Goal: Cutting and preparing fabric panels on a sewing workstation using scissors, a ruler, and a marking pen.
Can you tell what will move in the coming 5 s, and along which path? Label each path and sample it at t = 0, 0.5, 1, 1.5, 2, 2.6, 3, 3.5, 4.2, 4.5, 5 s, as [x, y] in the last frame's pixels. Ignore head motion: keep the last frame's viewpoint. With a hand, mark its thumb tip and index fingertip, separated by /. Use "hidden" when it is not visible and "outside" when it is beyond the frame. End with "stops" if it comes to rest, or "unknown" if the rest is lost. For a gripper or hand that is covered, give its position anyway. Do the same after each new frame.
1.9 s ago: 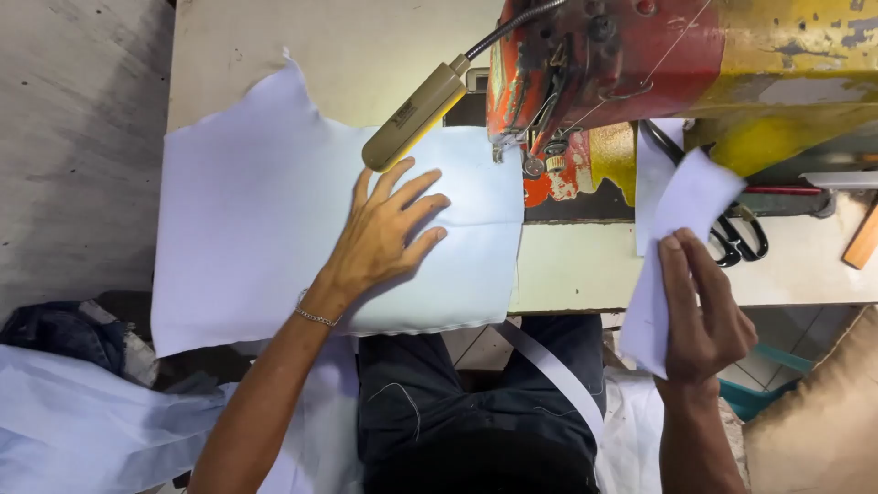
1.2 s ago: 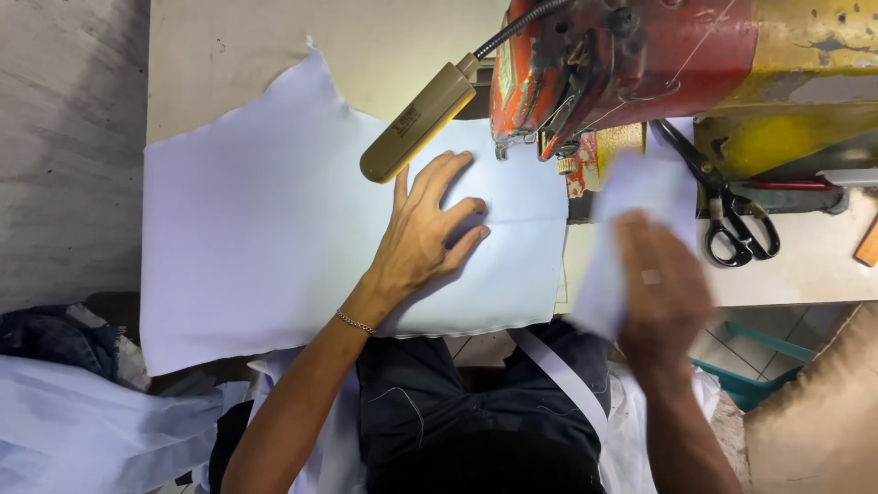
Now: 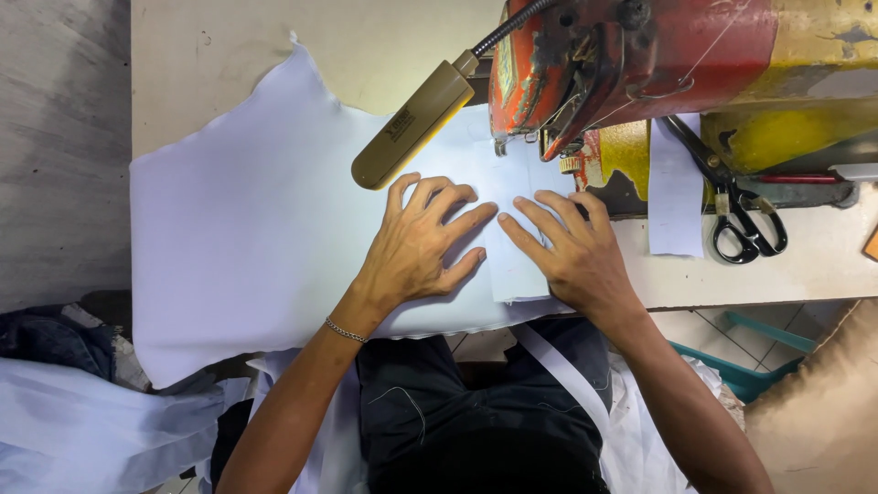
pale lavender fabric strip: [519, 217] [516, 218] [518, 216] [532, 184] [517, 214] [517, 210] [518, 215] [518, 207] [517, 211] stops
left hand: [484, 248]/[490, 208] [484, 251]/[488, 216] [484, 251]/[490, 216] [483, 253]/[488, 220] [484, 253]/[479, 223] [483, 254]/[479, 221] [484, 254]/[487, 224] [483, 253]/[485, 215] [486, 253]/[489, 211] [489, 259]/[495, 221] [506, 303]/[496, 220]
right hand: [527, 232]/[503, 220] [527, 238]/[507, 222] [529, 234]/[504, 219] [517, 185]/[531, 184] [517, 243]/[505, 222] [526, 234]/[507, 216] [528, 238]/[510, 222] [526, 235]/[508, 217] [526, 236]/[512, 219] [518, 255]/[508, 241] [534, 271]/[508, 258]

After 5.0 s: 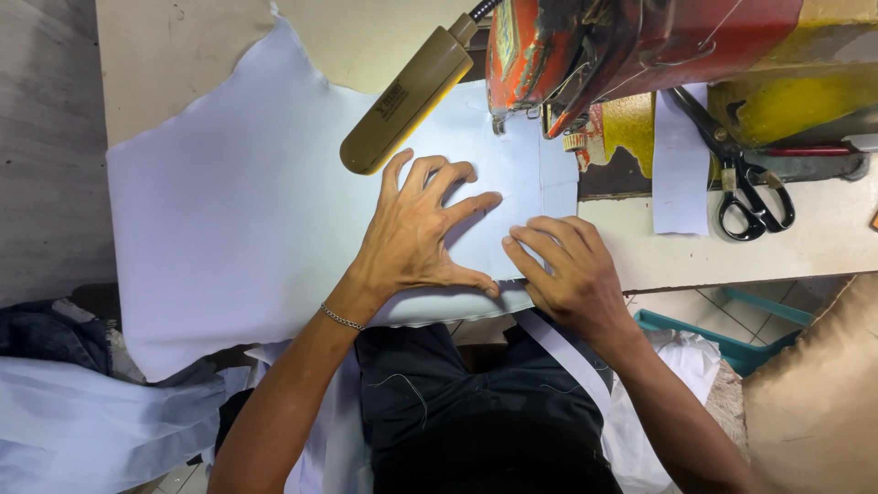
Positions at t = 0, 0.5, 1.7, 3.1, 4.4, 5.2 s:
large pale lavender fabric panel: [317, 214] [320, 215] [326, 239] [323, 235] [323, 236] [322, 213]
pale lavender fabric strip: [517, 196] [520, 197] [520, 231] [515, 232] [514, 231] [517, 193]
left hand: [504, 288]/[492, 202] [483, 221]/[492, 205] [503, 288]/[505, 249] [501, 289]/[497, 251] [502, 291]/[499, 251] [500, 241]/[494, 203]
right hand: [533, 255]/[505, 241] [527, 247]/[506, 240] [545, 275]/[525, 271] [525, 218]/[518, 215] [511, 178]/[530, 149] [516, 181]/[516, 130]

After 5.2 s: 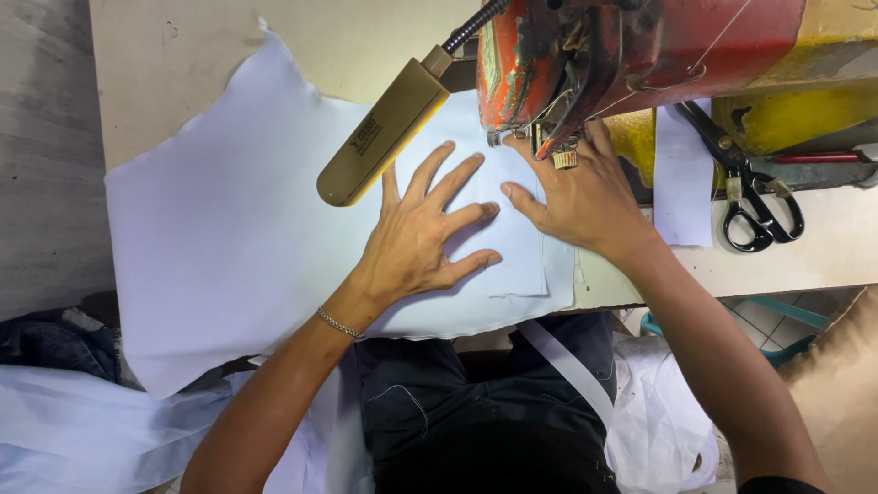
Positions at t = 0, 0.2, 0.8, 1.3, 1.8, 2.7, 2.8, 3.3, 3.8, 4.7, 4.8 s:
pale lavender fabric strip: [514, 204] [515, 196] [520, 198] [520, 197] [521, 194] [522, 197] [522, 198] [519, 195] [519, 195] [522, 180] [520, 175]
left hand: [497, 255]/[491, 216] [501, 244]/[493, 206] [506, 248]/[497, 207] [504, 250]/[496, 207] [505, 248]/[491, 208] [505, 251]/[494, 211] [506, 252]/[495, 212] [503, 251]/[491, 210] [502, 247]/[495, 204] [489, 216]/[495, 194] [502, 228]/[496, 191]
right hand: [514, 192]/[513, 140] [512, 178]/[518, 122] [510, 181]/[510, 125] [526, 168]/[544, 139] [829, 168]/outside [814, 165]/[847, 156] [819, 165]/[852, 156] [820, 169]/[854, 160] [517, 211]/[514, 205] [524, 243]/[512, 230] [531, 220]/[516, 210]

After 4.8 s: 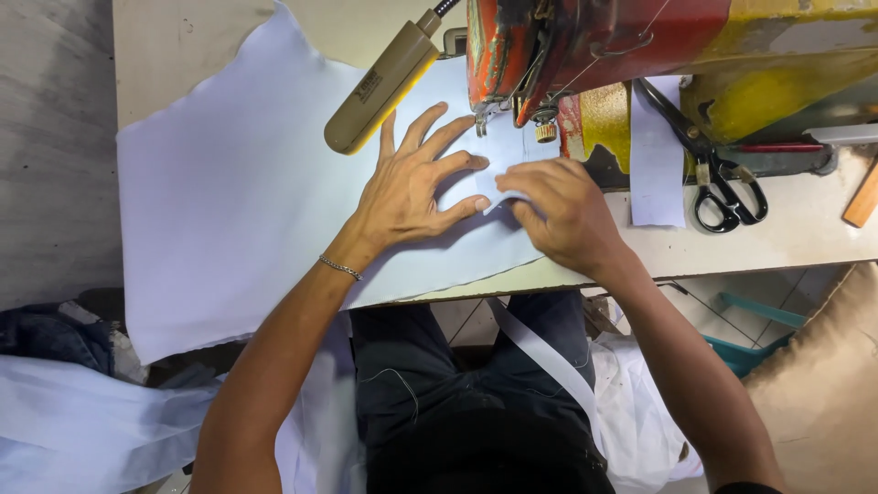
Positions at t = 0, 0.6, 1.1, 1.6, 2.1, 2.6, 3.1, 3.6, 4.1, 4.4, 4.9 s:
large pale lavender fabric panel: [317, 191] [320, 191] [319, 190] [321, 188] [318, 176] [313, 155] [316, 161] stops
pale lavender fabric strip: [505, 156] [501, 149] [505, 157] [507, 157] [503, 146] [501, 132] [501, 135] stops
left hand: [488, 202]/[483, 172] [483, 216]/[482, 170] [493, 250]/[488, 168] [484, 206]/[471, 157] [480, 198]/[465, 150] [478, 174]/[459, 131] [460, 159]/[458, 137] [439, 135]/[459, 122] [440, 137]/[471, 96] [439, 139]/[470, 99] [442, 143]/[471, 110]
right hand: [515, 198]/[501, 189] [518, 147]/[535, 180] [497, 231]/[487, 218] [496, 229]/[491, 220] [494, 219]/[489, 214] [499, 193]/[495, 194] [502, 173]/[492, 167] [509, 136]/[512, 116] [515, 136]/[513, 119] [526, 128]/[533, 103] [501, 200]/[492, 199]

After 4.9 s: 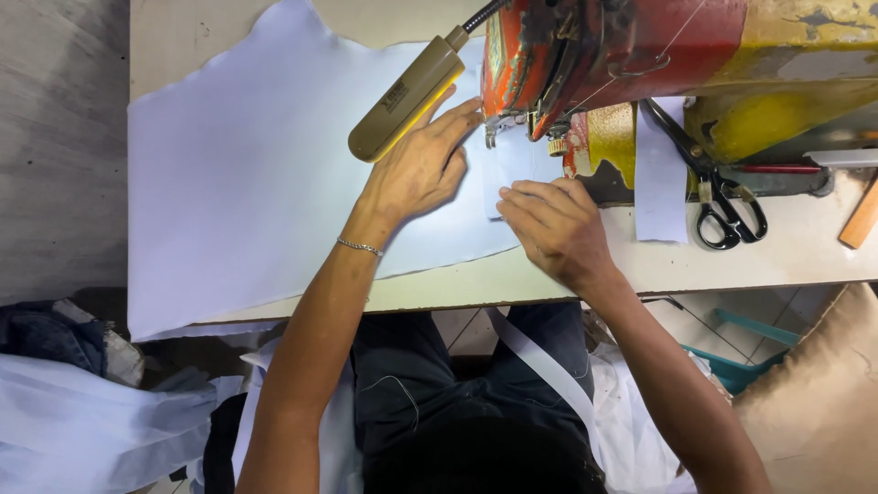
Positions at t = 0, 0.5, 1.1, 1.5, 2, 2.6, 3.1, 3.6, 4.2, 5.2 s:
large pale lavender fabric panel: [329, 163] [329, 154] [331, 139] [329, 137] [329, 136] [329, 134] [330, 131] [327, 129] [328, 111] [326, 104]
pale lavender fabric strip: [513, 150] [510, 140] [511, 135] [511, 135] [507, 133] [509, 135] [513, 135] [511, 132] [511, 128] [513, 124]
left hand: [452, 150]/[481, 119] [491, 193]/[487, 114] [493, 179]/[485, 95] [455, 138]/[491, 94] [450, 146]/[489, 100] [469, 152]/[492, 93] [492, 190]/[486, 108] [492, 188]/[491, 98] [495, 172]/[492, 81] [495, 166]/[498, 70]
right hand: [508, 207]/[500, 206] [502, 198]/[499, 202] [513, 179]/[498, 184] [522, 134]/[530, 120] [522, 143]/[524, 143] [505, 193]/[502, 192] [505, 199]/[503, 198] [746, 174]/[820, 152] [750, 176]/[822, 152] unknown

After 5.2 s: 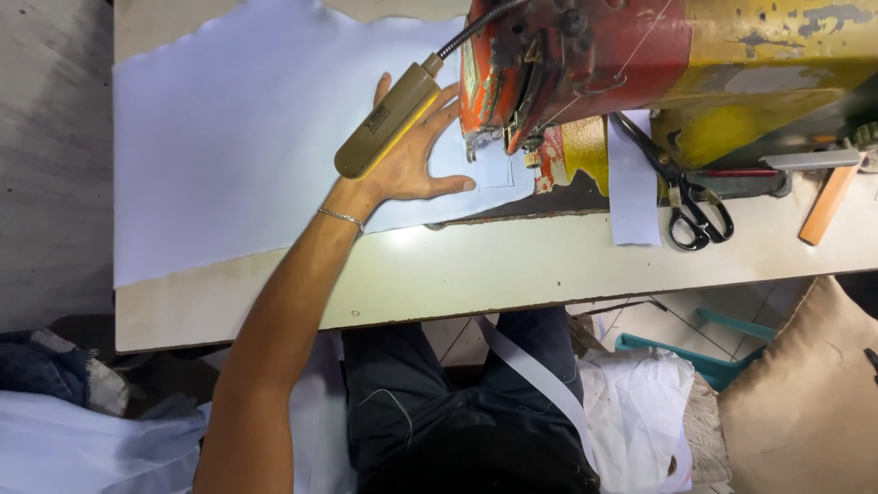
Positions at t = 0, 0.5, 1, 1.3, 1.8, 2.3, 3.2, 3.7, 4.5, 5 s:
large pale lavender fabric panel: [309, 132] [307, 136] [307, 214] [299, 225] [294, 225] [300, 224] [305, 219] [306, 220] [234, 206] [248, 222]
pale lavender fabric strip: [488, 145] [488, 149] [462, 207] [457, 220] [457, 213] [456, 216] [458, 208] [455, 214] hidden hidden
black tailor's scissors: [675, 180] [675, 180] [675, 180] [671, 186] [681, 218] [525, 292] [506, 216] [626, 273] [417, 301] [433, 227]
left hand: [474, 185]/[472, 95] [480, 184]/[477, 90] [451, 279]/[449, 186] [475, 311]/[457, 252] [450, 257]/[449, 214] [448, 286]/[451, 240] [435, 106]/[433, 123] [489, 293]/[450, 263] [319, 262]/[317, 245] [337, 290]/[320, 261]

